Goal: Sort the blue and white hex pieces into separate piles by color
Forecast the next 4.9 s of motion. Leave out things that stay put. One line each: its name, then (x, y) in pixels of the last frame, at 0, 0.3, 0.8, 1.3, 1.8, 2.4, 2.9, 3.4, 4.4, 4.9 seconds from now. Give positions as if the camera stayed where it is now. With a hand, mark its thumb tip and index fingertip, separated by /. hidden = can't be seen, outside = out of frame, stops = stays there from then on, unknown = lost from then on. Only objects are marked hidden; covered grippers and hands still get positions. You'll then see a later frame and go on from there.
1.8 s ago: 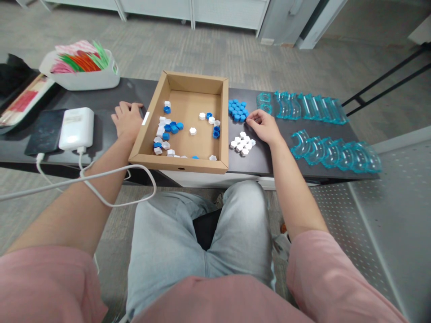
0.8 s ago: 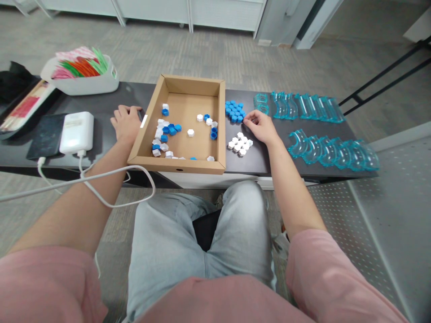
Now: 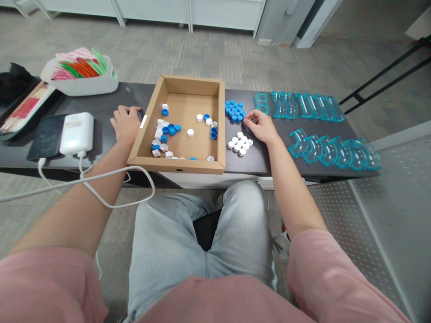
right hand: (240, 121)/(244, 121) (240, 121)/(244, 120) (240, 121)/(244, 120) (241, 121)/(245, 121) (241, 121)/(245, 121) (241, 121)/(245, 121) (242, 121)/(246, 121) (241, 121)/(245, 121) (239, 120)/(242, 112) (240, 120)/(242, 115)

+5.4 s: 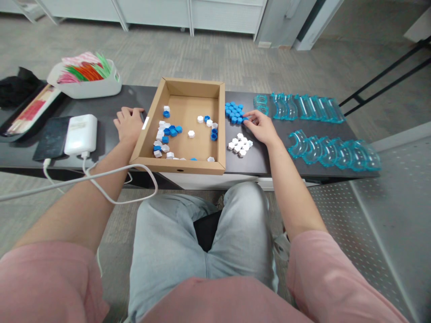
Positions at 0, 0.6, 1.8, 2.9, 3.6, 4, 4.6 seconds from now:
blue hex piece: (214, 132) (214, 132) (214, 132) (219, 117) (236, 112) (243, 110) (243, 111)
right hand: (241, 122)/(242, 118) (240, 122)/(243, 118) (221, 119)/(219, 116) (213, 114)/(212, 112) (230, 93)/(229, 92) (242, 106)/(244, 107) (241, 100)/(240, 102)

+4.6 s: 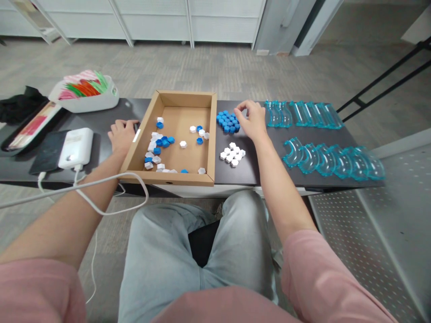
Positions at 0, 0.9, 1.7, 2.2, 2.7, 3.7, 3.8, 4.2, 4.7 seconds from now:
blue hex piece: (199, 141) hidden (238, 123) (241, 123) (239, 123) hidden hidden hidden hidden
white hex piece: (183, 144) (183, 144) (183, 144) (183, 144) (183, 144) (221, 143) (225, 143) (239, 143) (239, 145)
right hand: (234, 111)/(233, 112) (215, 110)/(213, 113) (238, 121)/(240, 119) (238, 118)/(241, 120) (241, 118)/(241, 118) (232, 121)/(233, 123) (239, 125)/(240, 127) (235, 138)/(237, 141) (237, 140)/(237, 138)

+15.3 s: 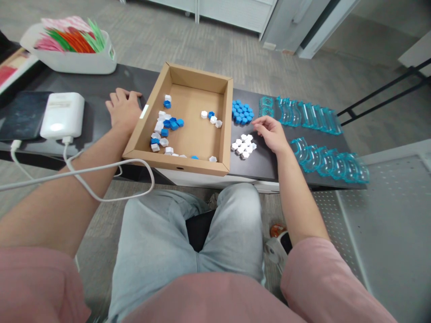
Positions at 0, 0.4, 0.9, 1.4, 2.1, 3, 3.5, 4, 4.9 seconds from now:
white hex piece: (213, 119) (213, 119) (213, 119) (213, 119) (213, 119) (254, 106) (253, 137) (253, 138) hidden
right hand: (250, 124)/(253, 126) (250, 124)/(253, 125) (249, 125)/(252, 125) (249, 126)/(251, 125) (234, 119)/(232, 116) (245, 110)/(249, 101) (251, 137)/(257, 137) (255, 138)/(257, 135) (205, 115)/(205, 111)

